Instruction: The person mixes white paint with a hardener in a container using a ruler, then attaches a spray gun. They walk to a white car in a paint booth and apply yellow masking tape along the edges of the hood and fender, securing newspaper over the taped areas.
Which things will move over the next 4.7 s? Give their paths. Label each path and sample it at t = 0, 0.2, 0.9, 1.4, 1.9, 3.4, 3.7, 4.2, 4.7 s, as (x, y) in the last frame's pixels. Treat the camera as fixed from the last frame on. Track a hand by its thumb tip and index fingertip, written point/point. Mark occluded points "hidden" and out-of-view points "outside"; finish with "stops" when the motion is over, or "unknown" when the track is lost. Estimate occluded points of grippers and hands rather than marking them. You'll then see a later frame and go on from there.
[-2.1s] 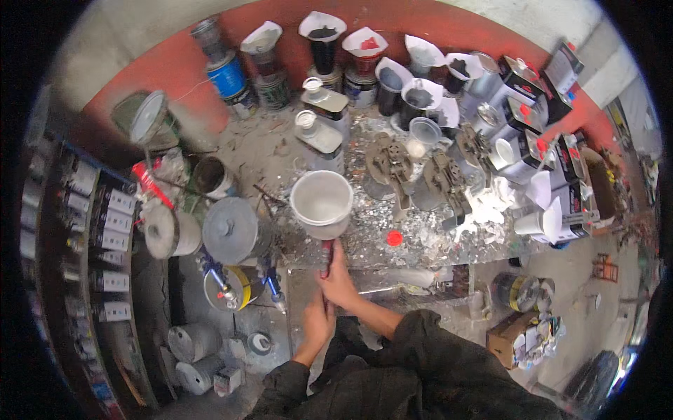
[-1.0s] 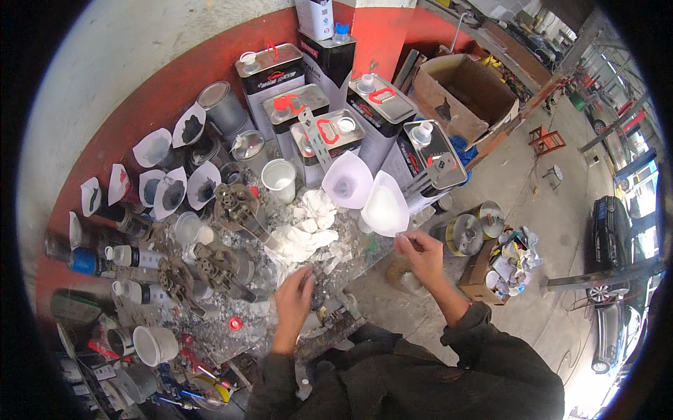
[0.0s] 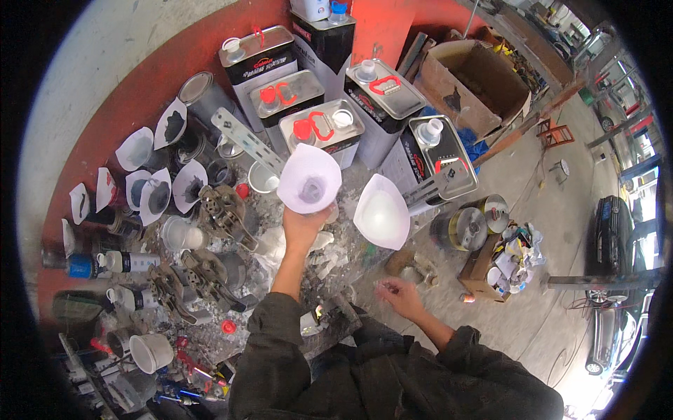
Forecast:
clear plastic mixing cup: (313, 214) (301, 213) (223, 363) (189, 419) (204, 394) (208, 417) outside outside (222, 417)
perforated metal mixing ruler: (248, 142) (233, 140) (133, 345) outside (140, 396) outside outside outside outside
gray-stained paper cone strainer: (309, 181) (293, 180) (192, 342) (135, 355) stops
paint can with pouring lid and pale handle: (173, 292) (173, 292) (173, 292) (173, 292) (173, 292) (189, 341) (184, 329) (168, 316) (168, 316)
paint can with pouring lid and dark handle: (213, 277) (213, 277) (213, 277) (213, 277) (213, 277) (213, 277) (213, 277) (213, 277) (219, 311)
left hand: (333, 207)/(311, 187) (318, 211)/(298, 191) (261, 350)/(223, 321) (224, 408)/(194, 396) (241, 387)/(209, 364) (243, 407)/(212, 387) (247, 412)/(215, 392) (253, 417)/(219, 399) (256, 406)/(222, 385)
right hand: (378, 288)/(377, 285) (375, 288)/(374, 283) (260, 337)/(248, 330) (173, 351)/(159, 339) (315, 291)/(314, 287) (172, 290)/(171, 333) (166, 313)/(177, 321) (234, 311)/(234, 289) (208, 289)/(226, 299)

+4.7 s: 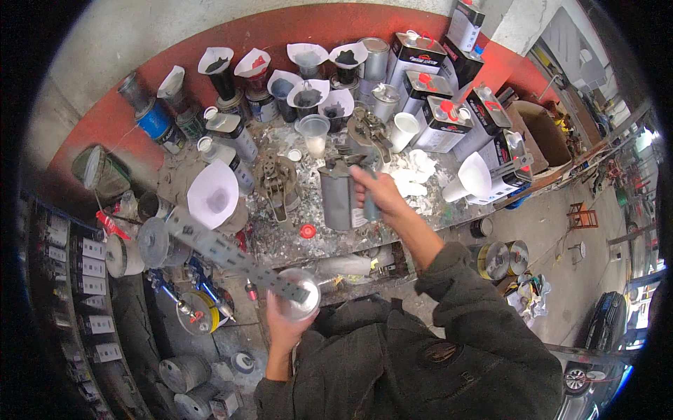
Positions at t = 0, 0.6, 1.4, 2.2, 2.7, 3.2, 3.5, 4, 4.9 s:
clear plastic mixing cup: (296, 294) (346, 252) (377, 234) (376, 231) (371, 233) (375, 229) (374, 229) (356, 231) (320, 279)
perforated metal mixing ruler: (233, 258) (316, 200) (375, 161) (365, 161) (359, 167) (366, 161) (368, 163) (339, 175) (275, 235)
paint can with pouring lid and dark handle: (345, 191) (421, 252) (391, 235) (385, 230) (396, 219) (398, 216) (397, 213) (394, 215) (334, 173)
left hand: (317, 309)/(286, 276) (357, 273)/(337, 238) (384, 257)/(363, 213) (380, 256)/(360, 212) (379, 256)/(363, 214) (382, 252)/(367, 211) (381, 250)/(364, 209) (366, 253)/(347, 219) (333, 293)/(315, 261)
right hand: (352, 166)/(359, 184) (445, 255)/(477, 236) (460, 214)/(473, 205) (453, 212)/(469, 202) (441, 215)/(477, 197) (457, 201)/(471, 197) (442, 202)/(473, 192) (431, 184)/(451, 197) (416, 206)/(428, 208)

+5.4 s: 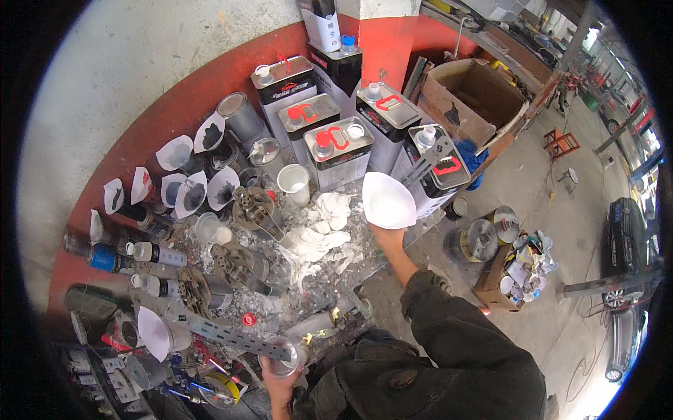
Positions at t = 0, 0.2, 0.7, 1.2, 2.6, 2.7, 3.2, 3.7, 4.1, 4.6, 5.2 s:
clear plastic mixing cup: (282, 358) (288, 353) (301, 353) (298, 345) (363, 255) (368, 253) (371, 257) (371, 252) (368, 248) stops
perforated metal mixing ruler: (229, 336) (231, 333) (241, 333) (240, 324) (325, 217) (335, 215) (361, 212) (349, 210) (335, 210) (350, 210) (328, 208)
cup with white paper strainer and ruler: (388, 202) (375, 187) (364, 177) stops
rectangular metal can with red handle: (433, 165) (433, 165) (433, 165) (433, 165) (442, 248) (437, 255) (428, 257) (428, 251) stops
left hand: (301, 367)/(274, 343) (307, 361)/(280, 341) (320, 358)/(291, 340) (319, 353)/(290, 331) (373, 270)/(349, 247) (378, 269)/(354, 244) (378, 271)/(354, 245) (377, 269)/(350, 244) (379, 265)/(356, 239) stops
right hand: (366, 220)/(380, 204) (363, 211)/(368, 188) (363, 206)/(363, 179) (368, 214)/(378, 187) (463, 282)/(482, 221) (460, 288)/(473, 225) (458, 284)/(455, 222) (457, 278)/(454, 214) (453, 277)/(454, 212) (453, 276)/(448, 210) (452, 277)/(457, 212)

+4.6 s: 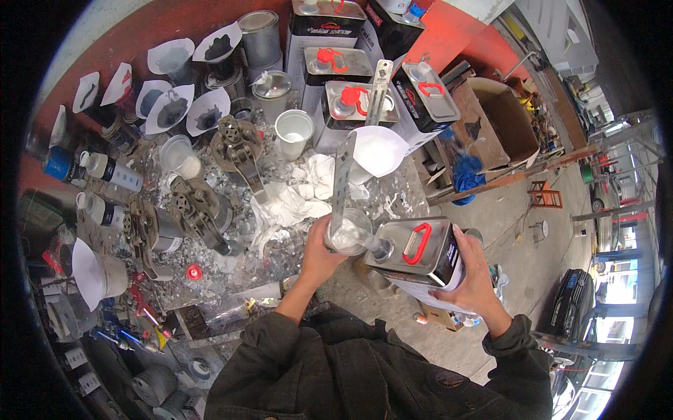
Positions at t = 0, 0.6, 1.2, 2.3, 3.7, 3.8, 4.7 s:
clear plastic mixing cup: (349, 232) (348, 229) (351, 234) (278, 296) (273, 289) (273, 290) (217, 300)
perforated metal mixing ruler: (343, 183) (320, 172) (326, 176) (212, 234) (336, 311) (337, 305) (212, 331)
rectangular metal can with red handle: (416, 257) (417, 255) (421, 259) (439, 179) stops
left hand: (350, 251)/(333, 216) (354, 253)/(339, 214) (360, 254)/(343, 220) (296, 317)/(271, 276) (281, 314)/(256, 267) (280, 314)/(256, 267) (230, 318)/(202, 281)
right hand: (434, 293)/(455, 226) (430, 293)/(460, 231) (435, 296)/(464, 234) (434, 216)/(477, 211) (291, 324)/(279, 296) (295, 317)/(284, 291) (205, 339)/(171, 331)

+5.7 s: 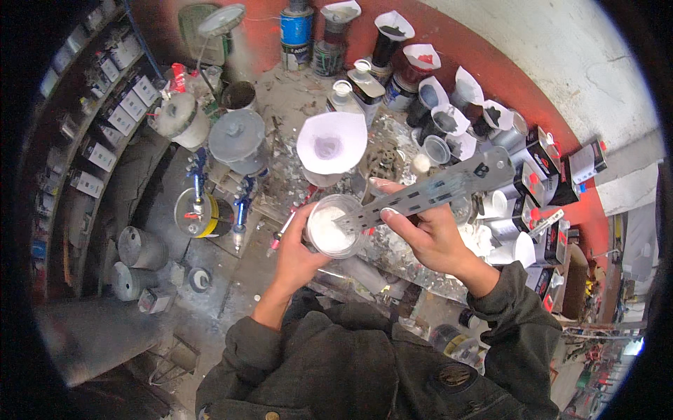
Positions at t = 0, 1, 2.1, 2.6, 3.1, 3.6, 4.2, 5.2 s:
clear plastic mixing cup: (336, 226) (307, 144) (301, 136) (305, 130) (295, 123) (396, 251) (494, 285) (490, 278)
perforated metal mixing ruler: (429, 192) (452, 108) (455, 110) (458, 113) (451, 133) (476, 229) (517, 296) (518, 289)
left hand: (338, 249)/(319, 204) (287, 184)/(265, 145) (267, 183)/(256, 133) (262, 173)/(265, 122) (265, 163)/(254, 115) (365, 277)/(361, 234) (466, 293)/(477, 271) (468, 295)/(472, 264)
right hand: (390, 214)/(383, 183) (456, 103)/(452, 85) (449, 107)/(443, 91) (447, 112)/(443, 94) (448, 128)/(445, 113) (490, 234)/(487, 226) (516, 294)/(510, 298) (505, 301)/(503, 300)

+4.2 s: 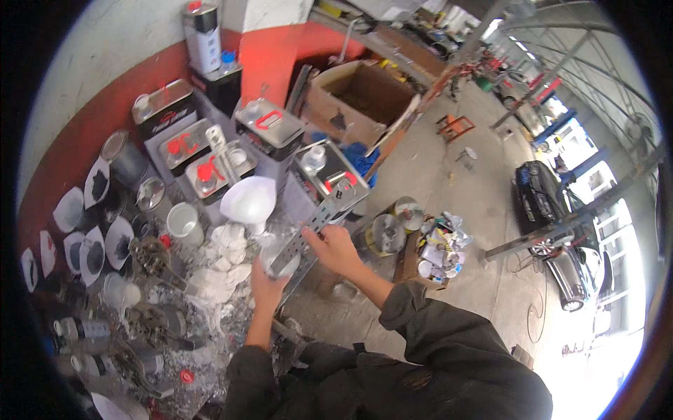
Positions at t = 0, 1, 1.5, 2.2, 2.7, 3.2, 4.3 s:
red spray gun with white cup: (137, 414) (137, 414) (137, 414) (137, 414) (137, 414) (137, 414) (151, 382)
perforated metal mixing ruler: (304, 236) (307, 210) (320, 188) (320, 188) (320, 188) (320, 188) hidden
gray-stained paper cone strainer: (110, 408) (110, 408) (110, 408) (110, 403) (127, 365) (278, 242) hidden
left hand: (287, 276)/(265, 253) (289, 276)/(254, 259) (213, 408)/(202, 405) unknown
right hand: (303, 233)/(309, 235) (316, 232)/(316, 229) (169, 386)/(160, 382) (140, 409)/(136, 407) (166, 383)/(165, 381) (290, 273)/(298, 247) (136, 402)/(116, 417)

